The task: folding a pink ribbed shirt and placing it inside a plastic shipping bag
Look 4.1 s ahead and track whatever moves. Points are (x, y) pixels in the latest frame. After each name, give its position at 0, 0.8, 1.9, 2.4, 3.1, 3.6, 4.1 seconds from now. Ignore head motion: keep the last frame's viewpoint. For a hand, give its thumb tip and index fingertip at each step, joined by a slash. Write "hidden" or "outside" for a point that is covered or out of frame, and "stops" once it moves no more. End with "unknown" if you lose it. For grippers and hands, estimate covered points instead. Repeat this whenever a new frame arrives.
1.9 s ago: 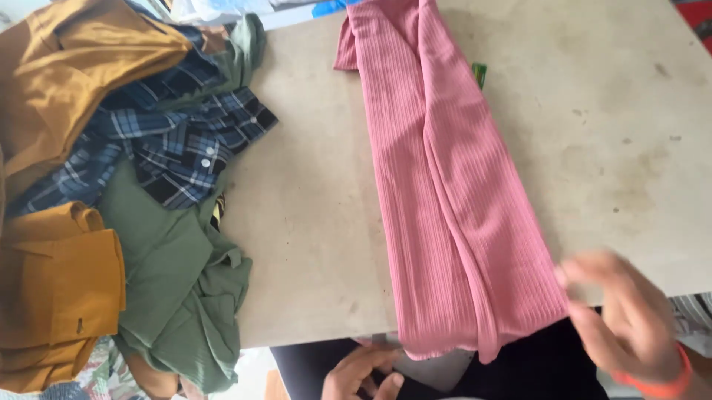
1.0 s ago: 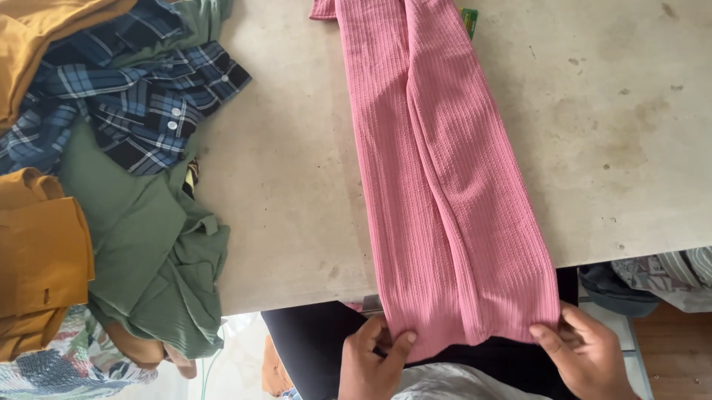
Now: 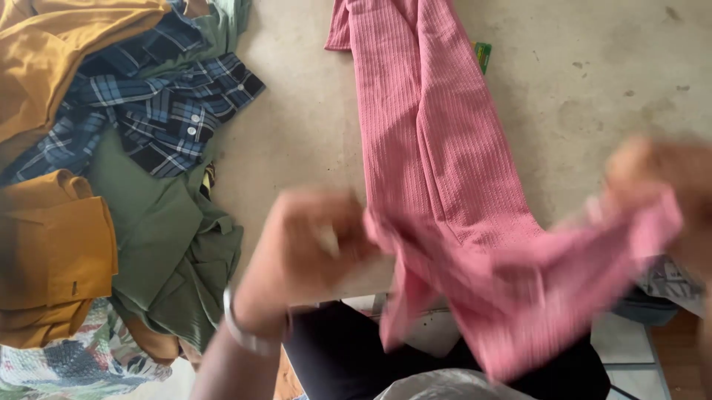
pink ribbed shirt: (462, 206) (426, 131) (413, 137) (428, 155) (459, 225) (443, 161) (448, 187)
left hand: (374, 242)/(363, 240) (371, 127)/(358, 114) (384, 289)/(380, 246) (385, 296)/(393, 283) (371, 266)/(379, 259) (355, 106)/(356, 110) (381, 143)/(368, 113)

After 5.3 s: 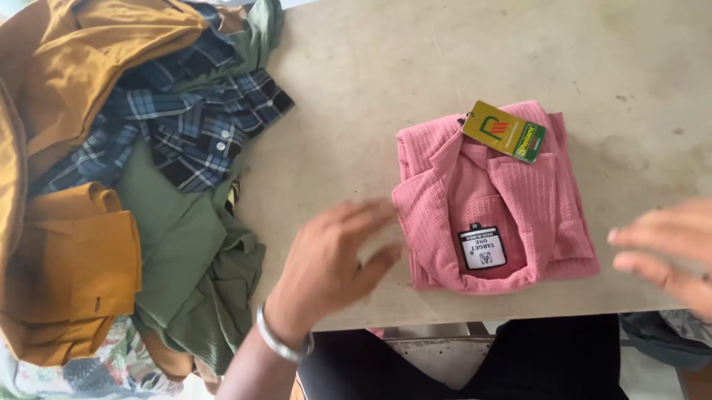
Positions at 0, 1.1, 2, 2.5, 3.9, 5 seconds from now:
pink ribbed shirt: (495, 200) (483, 203) (484, 220) (480, 228) (479, 234) (468, 229)
left hand: (400, 261)/(404, 230) (405, 177)/(393, 138) (396, 185)/(405, 142) (397, 189)/(408, 149) (392, 187)/(400, 163) (376, 166)/(388, 158)
right hand: (617, 261)/(612, 235) (515, 133)/(519, 108) (550, 153)/(521, 133) (536, 156)/(517, 140) (530, 179)/(531, 164) (511, 224)/(481, 157)

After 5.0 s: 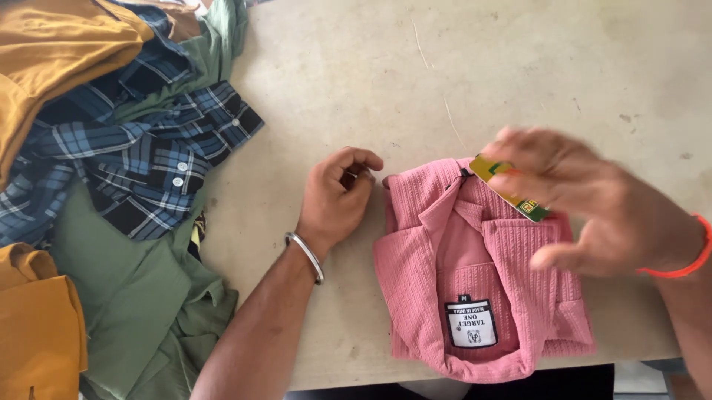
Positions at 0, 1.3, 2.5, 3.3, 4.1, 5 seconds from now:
pink ribbed shirt: (481, 267) (475, 236) (438, 218) (430, 205) (422, 204) (419, 207)
left hand: (365, 176)/(378, 166) (402, 216)/(374, 208) (427, 212)/(388, 189) (407, 208)/(395, 182) (387, 216)/(381, 207) (382, 211)/(384, 200)
right hand: (533, 263)/(495, 178) (481, 172)/(475, 124) (457, 201)/(494, 138) (474, 189)/(473, 145) (467, 188)/(467, 173) (480, 180)/(473, 167)

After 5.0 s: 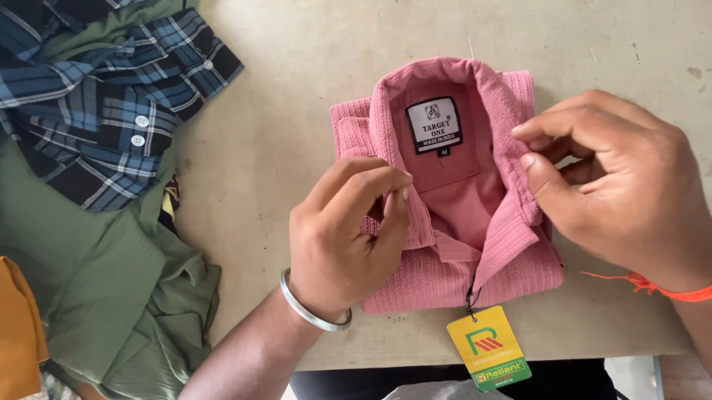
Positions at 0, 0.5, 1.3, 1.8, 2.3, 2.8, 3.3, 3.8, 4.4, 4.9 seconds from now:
pink ribbed shirt: (448, 189) (440, 195) (451, 196) (458, 182) (469, 168) (471, 163) (472, 163) (478, 176) (498, 138) (628, 51)
clear plastic bag: hidden hidden hidden hidden hidden hidden (324, 337) (259, 368) (306, 364) (379, 293)
left hand: (397, 189)/(402, 177) (405, 196)/(411, 181) (365, 147)/(349, 104) outside (325, 315)/(278, 291) (289, 291)/(284, 283) (294, 332)/(294, 325) outside (157, 388)/(134, 352) (67, 154)/(95, 131)
right hand: (528, 155)/(521, 136) (484, 285)/(438, 199) (527, 126)/(518, 89) (553, 102)/(535, 85) (568, 91)/(552, 69) (571, 87)/(561, 66) (572, 105)/(560, 74) (578, 120)/(565, 86) (633, 65)/(627, 34) outside

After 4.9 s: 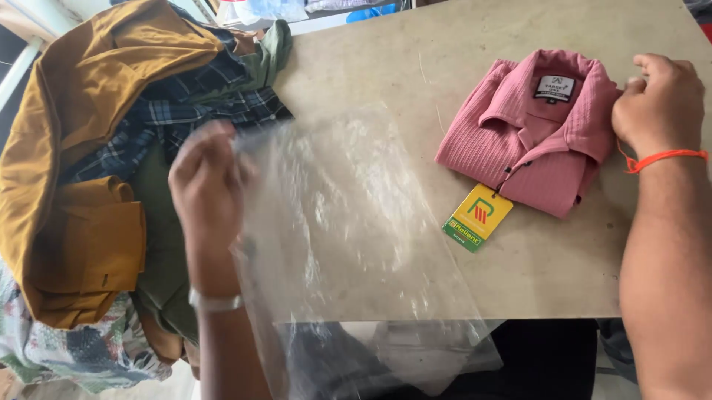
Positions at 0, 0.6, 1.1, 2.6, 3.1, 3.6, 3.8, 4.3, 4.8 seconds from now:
pink ribbed shirt: (532, 133) (536, 162) (554, 164) (560, 153) (537, 172) (505, 198) (474, 176) (537, 216) (543, 229)
clear plastic bag: (350, 250) (358, 214) (358, 223) (368, 158) (372, 158) (360, 140) (357, 161) (347, 160) (357, 162)
left hand: (219, 140)/(232, 132) (271, 139)/(269, 136) (313, 173)/(325, 171) (404, 209)/(398, 152) (414, 226)/(409, 154) (417, 215)/(420, 161) (405, 239)/(411, 174) (351, 212)/(326, 165) (408, 207)/(397, 160)
right hand: (641, 83)/(642, 64) (564, 127)/(594, 103) (592, 138)/(608, 130) (598, 119)/(597, 101) unknown

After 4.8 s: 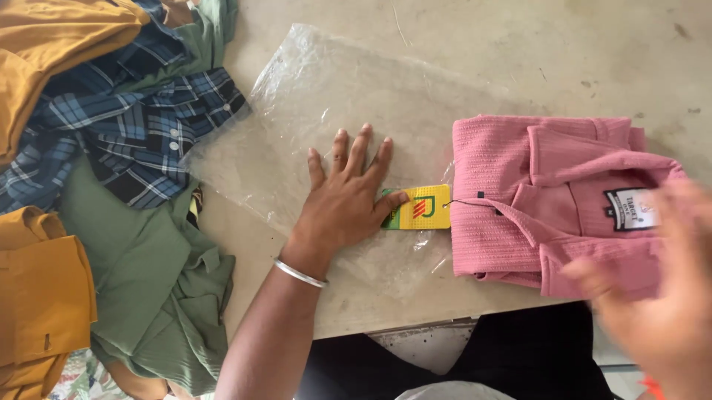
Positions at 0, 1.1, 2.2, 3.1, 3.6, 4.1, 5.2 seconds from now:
pink ribbed shirt: (562, 203) (595, 195) (543, 203) (517, 206) (511, 207) (495, 200) (432, 181)
clear plastic bag: (339, 150) (358, 164) (366, 160) (383, 153) (376, 147) (379, 160) (383, 161)
left hand: (408, 196)/(385, 141) (422, 201)/(400, 136) (423, 201)/(414, 145) (453, 236)/(447, 155) (445, 209)/(465, 172) (476, 251)/(465, 161) (485, 248)/(488, 161)
right hand: (577, 267)/(638, 241) (613, 255)/(612, 231) (445, 273)/(481, 209) (492, 236)/(517, 195) (554, 236)/(583, 244) (579, 215)/(620, 187) (493, 212)/(507, 186)

